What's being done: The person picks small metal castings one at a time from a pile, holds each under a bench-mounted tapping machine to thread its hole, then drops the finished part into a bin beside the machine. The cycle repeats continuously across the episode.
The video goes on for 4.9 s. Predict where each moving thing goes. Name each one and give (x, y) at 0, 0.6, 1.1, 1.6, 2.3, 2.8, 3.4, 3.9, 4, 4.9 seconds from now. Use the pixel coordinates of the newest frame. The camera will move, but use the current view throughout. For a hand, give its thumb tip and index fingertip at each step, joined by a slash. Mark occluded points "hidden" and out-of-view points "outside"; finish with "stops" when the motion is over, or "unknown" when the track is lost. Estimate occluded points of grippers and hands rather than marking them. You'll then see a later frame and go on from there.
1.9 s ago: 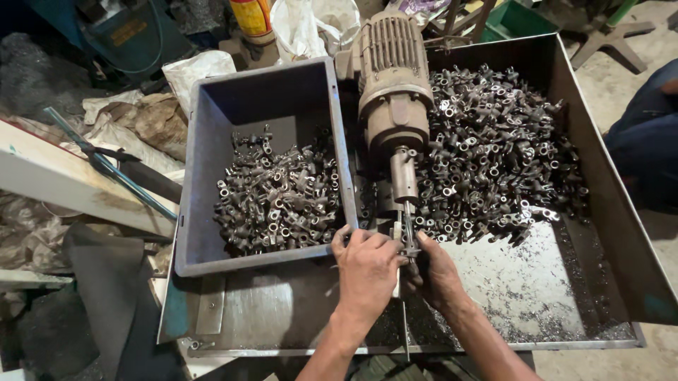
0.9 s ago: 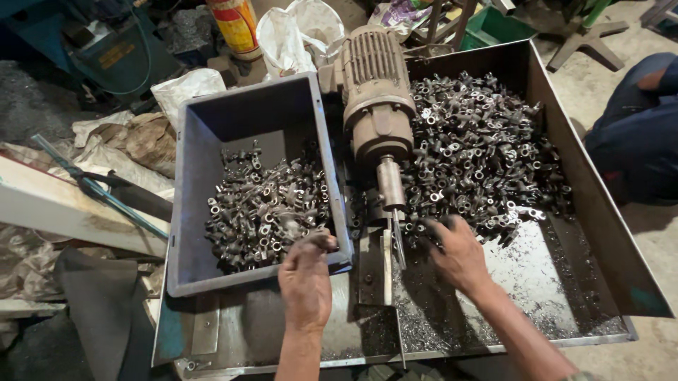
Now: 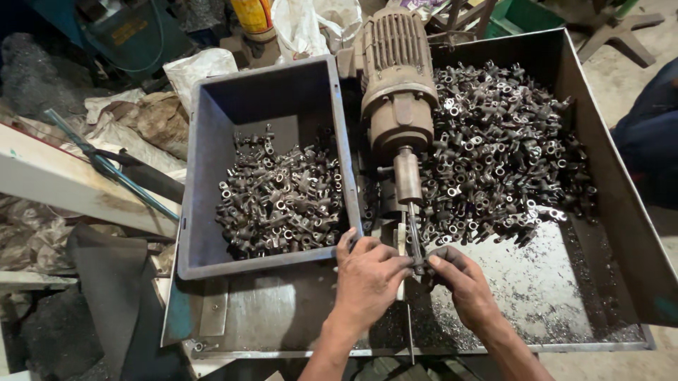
small metal casting: (421, 265) (412, 247) (414, 248) (416, 253) hidden hidden hidden hidden hidden hidden
small metal casting: hidden hidden hidden hidden hidden (431, 274) (416, 262) (413, 244) (414, 245) (341, 217)
left hand: (408, 273)/(410, 263) (400, 261)/(406, 255) (403, 258)/(407, 251) (410, 260)/(409, 257) (369, 249)/(370, 240) (417, 290)/(408, 266) (401, 265)/(404, 256) (402, 254)/(405, 251) (402, 255)/(406, 253) (331, 230)/(345, 230)
right hand: (435, 257)/(425, 262) (422, 230)/(409, 258) (422, 223)/(397, 236) (425, 226)/(409, 250) (412, 240)/(423, 216) (455, 272)/(443, 261) (423, 248)/(417, 258) (421, 215)/(398, 241) (421, 213)/(397, 237) (439, 257)/(430, 283)

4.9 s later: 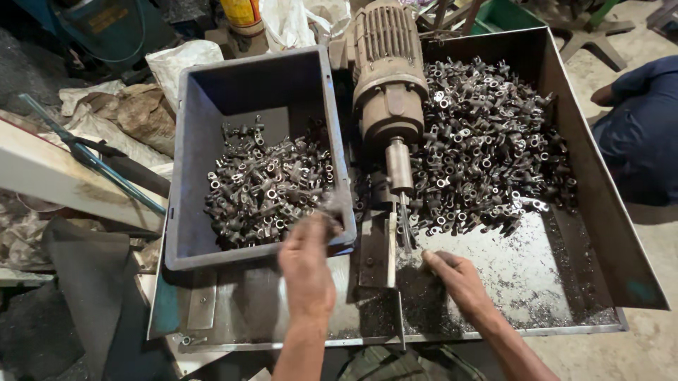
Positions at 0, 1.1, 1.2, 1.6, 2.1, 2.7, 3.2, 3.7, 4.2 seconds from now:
small metal casting: hidden (425, 269) (412, 264) (409, 261) (408, 255) (405, 238) (403, 238) (396, 250) hidden
left hand: (323, 219)/(337, 219) (443, 244)/(418, 183) (403, 265)/(382, 196) (396, 271)/(384, 224) (398, 263)/(389, 235) (393, 250)/(395, 239) (394, 248)/(392, 238) (385, 260)/(385, 256) (389, 253)/(381, 236)
right hand: (428, 247)/(419, 273) (435, 260)/(428, 253) (430, 258)/(420, 251) (426, 257)/(419, 249) (420, 243)/(414, 254) (415, 212)/(393, 235) (412, 210)/(391, 225) (422, 253)/(409, 280) (411, 245)/(416, 236)

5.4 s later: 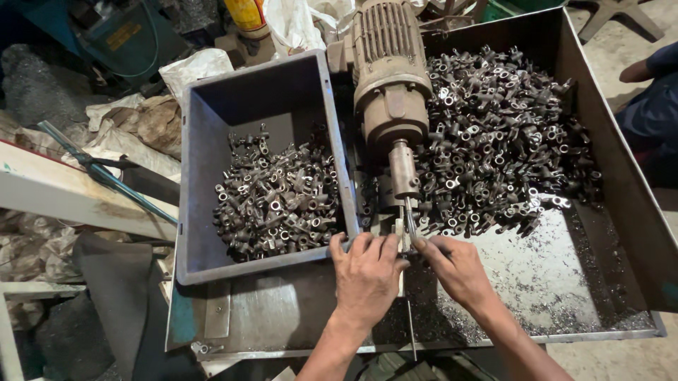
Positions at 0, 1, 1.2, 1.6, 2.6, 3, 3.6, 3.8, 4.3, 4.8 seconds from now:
small metal casting: (411, 250) (405, 243) (408, 267) (303, 224) hidden hidden hidden hidden hidden hidden
left hand: (405, 263)/(396, 234) (398, 257)/(399, 244) (402, 274)/(400, 268) (288, 232)/(298, 211) (409, 277)/(395, 244) (400, 273)/(396, 241) (407, 270)/(400, 253) (407, 268)/(401, 249) (405, 259)/(399, 240) (401, 260)/(398, 243)
right hand: (420, 240)/(424, 254) (418, 219)/(395, 238) (422, 239)/(404, 267) (512, 214)/(531, 195) (436, 266)/(432, 257) (423, 269)/(419, 257) (436, 274)/(433, 258) (433, 273)/(432, 257) (429, 264)/(431, 249) (426, 266)/(429, 250)

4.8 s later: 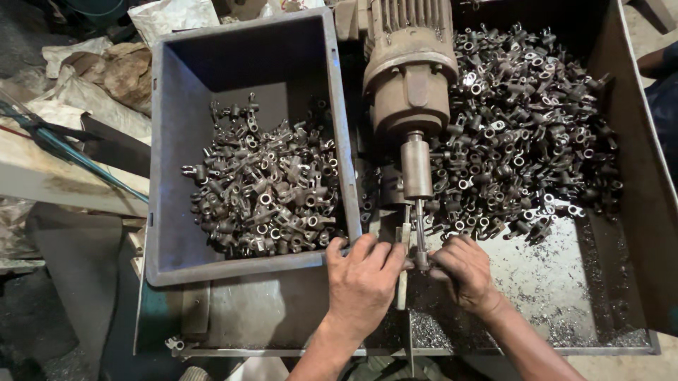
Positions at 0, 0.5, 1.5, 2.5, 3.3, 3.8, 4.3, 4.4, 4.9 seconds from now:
small metal casting: (423, 260) (418, 249) (407, 277) hidden hidden hidden hidden hidden hidden
small metal casting: hidden hidden hidden (512, 267) (423, 248) (419, 239) (395, 265) (327, 226) hidden
left hand: (402, 264)/(401, 245) (398, 257)/(405, 244) (390, 271)/(392, 259) (419, 290)/(401, 255) (407, 256)/(408, 245) (404, 250)/(404, 241) (375, 268)/(379, 262) (332, 240)/(337, 230) (406, 269)/(398, 250)
right hand: (427, 269)/(433, 253) (425, 257)/(426, 242) (404, 307)/(415, 265) (498, 265)/(506, 250) (439, 253)/(438, 235) (436, 247)/(435, 230) (456, 267)/(460, 254) (476, 242)/(487, 236) (505, 234)/(515, 230)

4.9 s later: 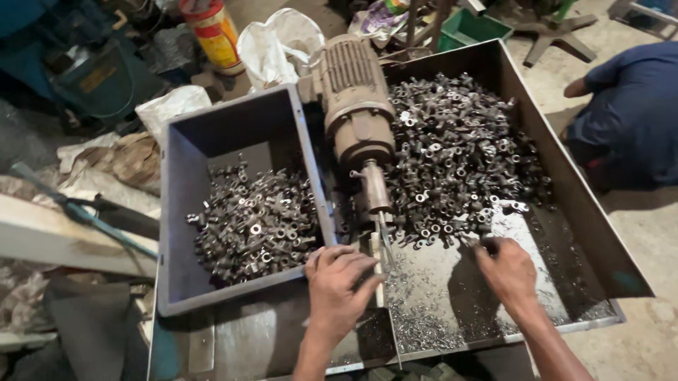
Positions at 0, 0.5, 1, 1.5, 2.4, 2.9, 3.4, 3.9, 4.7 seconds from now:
small metal casting: (479, 243) (396, 273) (392, 263) (389, 254) hidden hidden hidden hidden hidden
small metal casting: hidden hidden hidden hidden (456, 240) (394, 281) (395, 278) (391, 267) (386, 253)
left hand: (382, 277)/(373, 262) (388, 283)/(387, 271) (380, 270)/(383, 260) (376, 265)/(377, 254) (325, 256)/(321, 240) (390, 303)/(375, 268) (388, 293)/(377, 268) (381, 277)/(374, 258) (377, 266)/(377, 252)
right hand: (472, 241)/(481, 237) (409, 276)/(406, 261) (406, 266)/(403, 250) (406, 259)/(402, 242) (443, 243)/(456, 234) (414, 284)/(413, 281) (411, 276)/(411, 268) (410, 270)/(406, 256) (403, 253)/(400, 242)

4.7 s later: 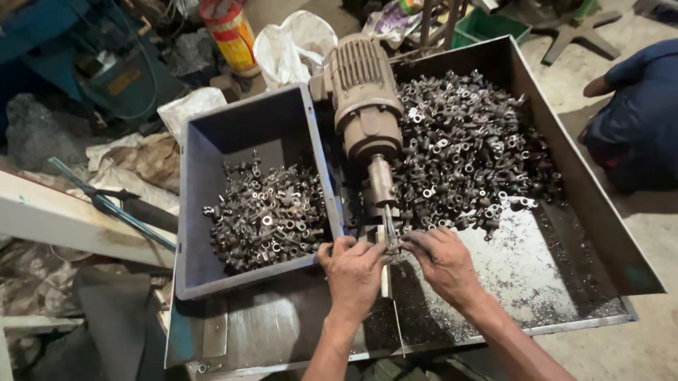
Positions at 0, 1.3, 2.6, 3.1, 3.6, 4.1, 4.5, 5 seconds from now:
small metal casting: hidden (409, 275) (402, 258) (396, 249) (384, 262) hidden hidden hidden
small metal casting: hidden hidden hidden hidden hidden (495, 235) (406, 271) (403, 270)
left hand: (385, 259)/(385, 245) (396, 285)/(385, 262) (386, 267)/(387, 255) (384, 257)/(384, 248) (364, 271)/(365, 265) (375, 264)/(363, 245) (400, 291)/(382, 254) (396, 283)/(387, 259)
right hand: (410, 247)/(408, 236) (427, 280)/(423, 264) (426, 266)/(413, 244) (413, 251)/(406, 233) (444, 254)/(455, 244) (499, 241)/(511, 242) (429, 271)/(426, 264) (424, 274)/(421, 268)

